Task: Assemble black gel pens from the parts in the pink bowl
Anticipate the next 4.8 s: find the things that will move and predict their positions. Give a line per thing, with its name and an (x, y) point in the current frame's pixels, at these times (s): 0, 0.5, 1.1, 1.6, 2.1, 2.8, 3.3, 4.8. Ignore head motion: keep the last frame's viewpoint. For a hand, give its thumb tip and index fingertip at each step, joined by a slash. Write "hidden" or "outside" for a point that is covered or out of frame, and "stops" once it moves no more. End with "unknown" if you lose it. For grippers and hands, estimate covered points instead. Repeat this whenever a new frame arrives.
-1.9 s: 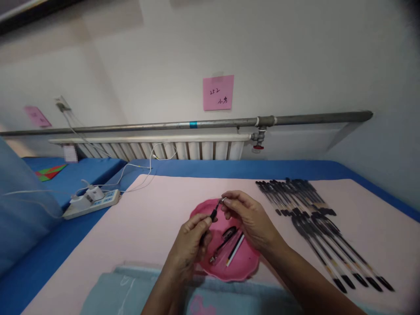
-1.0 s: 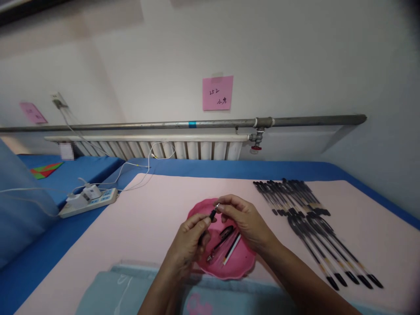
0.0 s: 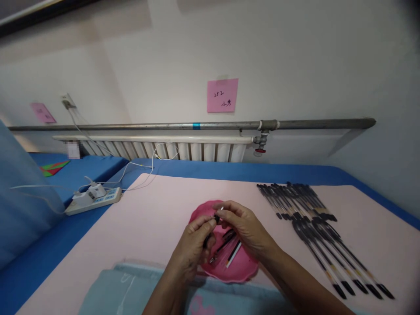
black gel pen: (213, 225) (213, 224) (213, 226) (210, 224) (215, 220) (198, 217) (208, 223) (389, 278)
silver pen tip cone: (220, 210) (220, 210) (220, 209) (221, 213) (223, 212) (208, 205) (218, 214) hidden
clear pen cap with black clip: (229, 235) (229, 235) (229, 235) (229, 235) (229, 235) (224, 222) (227, 210) hidden
left hand: (216, 218)/(215, 225) (216, 217)/(215, 223) (216, 217)/(216, 223) (215, 222)/(220, 220) (214, 225)/(217, 218) (203, 215)/(205, 221) (210, 224)/(211, 230) (222, 225)/(221, 216)
right hand: (219, 209)/(215, 209) (220, 208)/(217, 208) (221, 211)/(217, 211) (220, 210)/(221, 215) (222, 209)/(225, 217) (229, 222)/(223, 224) (234, 207)/(225, 206) (356, 241)/(340, 239)

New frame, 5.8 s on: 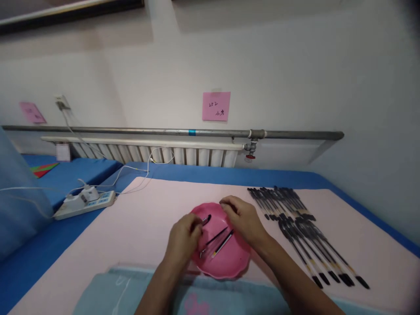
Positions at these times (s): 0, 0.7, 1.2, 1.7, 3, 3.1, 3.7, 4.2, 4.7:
clear pen barrel: hidden hidden (200, 214) (204, 216) (214, 219) (214, 219) (215, 220) (207, 218) (187, 208)
black ink refill: (222, 243) (222, 243) (222, 243) (217, 246) (249, 187) (249, 187) (248, 189) (215, 208) (188, 201)
left hand: (200, 225)/(204, 227) (215, 247)/(213, 247) (204, 221)/(204, 222) (206, 224)/(205, 225) (215, 228)/(216, 227) (215, 228)/(217, 227) (215, 230)/(216, 228) (210, 223)/(211, 224) (189, 208)/(190, 206)
right hand: (226, 201)/(220, 205) (229, 209)/(224, 213) (226, 240)/(221, 246) (219, 237)/(215, 239) (248, 187)/(249, 185) (248, 188)/(249, 185) (248, 189)/(248, 187) (232, 197)/(228, 192) (207, 240)/(204, 249)

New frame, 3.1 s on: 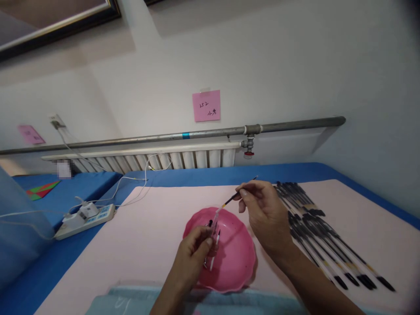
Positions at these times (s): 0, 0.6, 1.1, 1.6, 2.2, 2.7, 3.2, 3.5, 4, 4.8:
clear pen barrel: (213, 227) (213, 227) (205, 226) (182, 217) (178, 218) (178, 217) (179, 219) (180, 219) (181, 220) (176, 220)
black ink refill: (236, 194) (236, 197) (206, 218) (176, 214) (170, 216) (168, 217) (170, 218) (171, 219) (171, 219) (164, 220)
left hand: (214, 237)/(216, 234) (214, 238)/(216, 235) (207, 232)/(209, 232) (184, 218)/(186, 214) (180, 218)/(181, 216) (180, 217)/(181, 217) (182, 218)/(182, 217) (183, 220)/(183, 219) (185, 221)/(183, 218) (184, 219)/(179, 220)
right hand: (242, 191)/(244, 188) (242, 192)/(242, 190) (226, 202)/(222, 197) (208, 248)/(205, 259) (212, 251)/(211, 258) (205, 237)/(202, 243) (203, 238)/(200, 242) (203, 240)/(200, 245) (207, 248)/(206, 248) (198, 232)/(197, 233)

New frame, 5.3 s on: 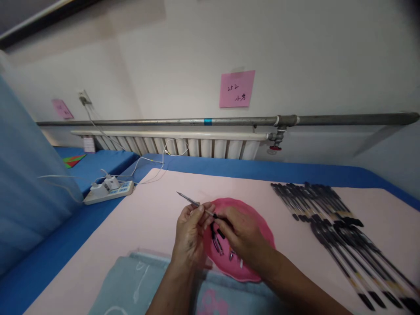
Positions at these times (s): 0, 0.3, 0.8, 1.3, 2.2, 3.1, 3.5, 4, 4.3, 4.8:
clear pen barrel: (198, 206) (197, 206) (198, 206) (198, 207) (198, 207) (228, 217) (226, 219) (223, 223) (218, 225) (203, 217)
black ink refill: (194, 203) (193, 203) (194, 203) (195, 203) (197, 202) (230, 212) (229, 214) hidden hidden hidden
black pen end plug: (216, 216) (216, 218) (216, 220) (215, 220) (203, 228) hidden hidden hidden hidden hidden
black rubber pen grip: hidden hidden hidden hidden (213, 222) (242, 193) (238, 198) (230, 205) (226, 207) (206, 199)
left hand: (205, 204)/(199, 206) (206, 204)/(199, 206) (209, 204)/(200, 207) (209, 204)/(201, 207) (206, 207)/(202, 205) (230, 215)/(229, 224) (231, 214)/(229, 223) (227, 213)/(223, 223) (221, 209)/(220, 216) (205, 200)/(209, 203)
right hand: (219, 219)/(216, 225) (217, 218)/(216, 219) (217, 220)/(217, 228) (218, 222)/(218, 228) (220, 231)/(218, 237) (245, 190)/(245, 187) (238, 196)/(238, 190) (229, 208)/(228, 199) (224, 214)/(224, 207) (245, 195)/(242, 194)

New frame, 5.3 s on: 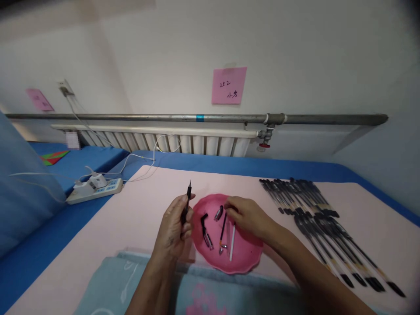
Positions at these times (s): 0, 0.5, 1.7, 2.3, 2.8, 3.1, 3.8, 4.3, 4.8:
clear pen barrel: (185, 211) (185, 212) (214, 222) (213, 222) (213, 221) (213, 222) (211, 222) (211, 222) (195, 214)
black rubber pen grip: (189, 192) (189, 193) (220, 209) (220, 209) (218, 207) (219, 208) (217, 208) (217, 208) (198, 197)
silver pen tip cone: (224, 247) (223, 246) (225, 199) (224, 199) (222, 198) (223, 199) (221, 199) (221, 199) (200, 189)
left hand: (188, 195)/(193, 197) (188, 196)/(192, 198) (217, 210)/(218, 219) (217, 210)/(217, 220) (218, 208)/(215, 219) (218, 209)/(216, 219) (218, 207)/(214, 219) (217, 207)/(217, 217) (201, 199)/(200, 207)
right hand: (230, 210)/(225, 213) (231, 241)/(227, 248) (225, 199)/(225, 194) (223, 200)/(222, 201) (220, 201)/(215, 199) (223, 198)/(217, 194) (221, 200)/(216, 197) (221, 200)/(217, 198) (225, 203)/(217, 204)

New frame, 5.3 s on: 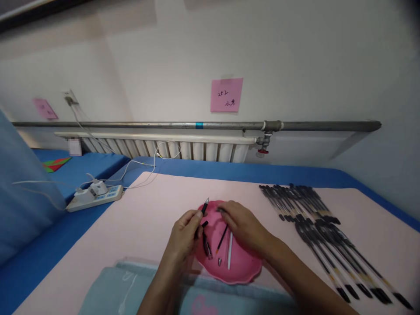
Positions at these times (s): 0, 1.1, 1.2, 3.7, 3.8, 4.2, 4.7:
clear pen barrel: (199, 222) (201, 231) (199, 231) (395, 290) stops
black rubber pen grip: (204, 208) (207, 223) (206, 221) hidden hidden hidden hidden
clear pen cap with black clip: (221, 211) (211, 219) (211, 216) hidden hidden hidden hidden
left hand: (205, 210)/(203, 221) (206, 213)/(207, 230) (206, 212)/(206, 227) unknown
right hand: (225, 213)/(217, 213) (227, 218)/(206, 208) (227, 216)/(208, 203) (311, 297)/(307, 305) (311, 299)/(309, 310) (310, 297)/(310, 311) (308, 296)/(304, 304)

